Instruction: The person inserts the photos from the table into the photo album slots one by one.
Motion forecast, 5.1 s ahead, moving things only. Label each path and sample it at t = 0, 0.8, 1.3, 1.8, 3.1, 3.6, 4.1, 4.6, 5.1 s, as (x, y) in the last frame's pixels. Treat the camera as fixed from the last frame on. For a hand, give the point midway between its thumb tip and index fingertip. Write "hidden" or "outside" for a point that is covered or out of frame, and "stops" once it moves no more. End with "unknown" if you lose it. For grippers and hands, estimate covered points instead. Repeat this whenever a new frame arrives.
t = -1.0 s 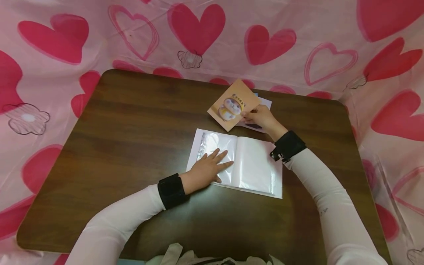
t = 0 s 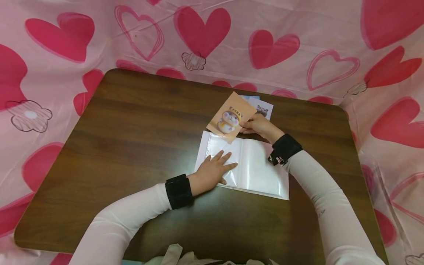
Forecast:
white photo album: (242, 164) (242, 165) (242, 165) (242, 165) (233, 164) (225, 162) stops
orange cartoon photo: (232, 118) (227, 129) (224, 138) (223, 151) (212, 159) (204, 156) (202, 154) stops
left hand: (230, 175) (227, 180) (225, 182) (226, 182) (217, 181) (212, 176) (236, 173) (243, 174) unknown
right hand: (237, 122) (235, 123) (233, 119) (230, 132) unknown

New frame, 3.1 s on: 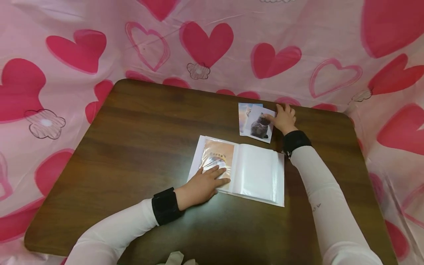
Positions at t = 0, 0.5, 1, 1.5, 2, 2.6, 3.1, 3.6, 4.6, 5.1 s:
white photo album: (237, 169) (229, 167) (227, 165) stops
orange cartoon photo: (215, 164) (208, 162) (206, 159) stops
gray cat photo: hidden (262, 125) (265, 128) (261, 122) (256, 116) (257, 115) (256, 114) (258, 119) (256, 128) (252, 135)
left hand: (221, 186) (216, 181) (239, 179) (246, 180) unknown

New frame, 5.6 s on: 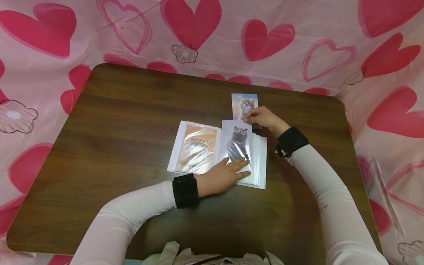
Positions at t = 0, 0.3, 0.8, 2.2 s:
gray cat photo: (236, 144) (235, 153) (236, 155) (241, 155)
pastel kitten photo: (245, 110) (245, 110) (246, 112) (263, 99)
left hand: (241, 178) (241, 176) (243, 179) (250, 170)
right hand: (241, 121) (240, 129) (244, 120) (263, 102)

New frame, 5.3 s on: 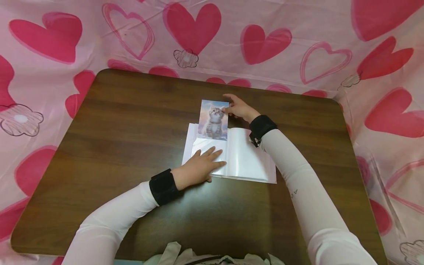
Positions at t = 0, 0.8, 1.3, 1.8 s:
pastel kitten photo: (214, 121) (209, 146) (209, 148) (210, 150)
right hand: (219, 105) (212, 126) (213, 127) (214, 129)

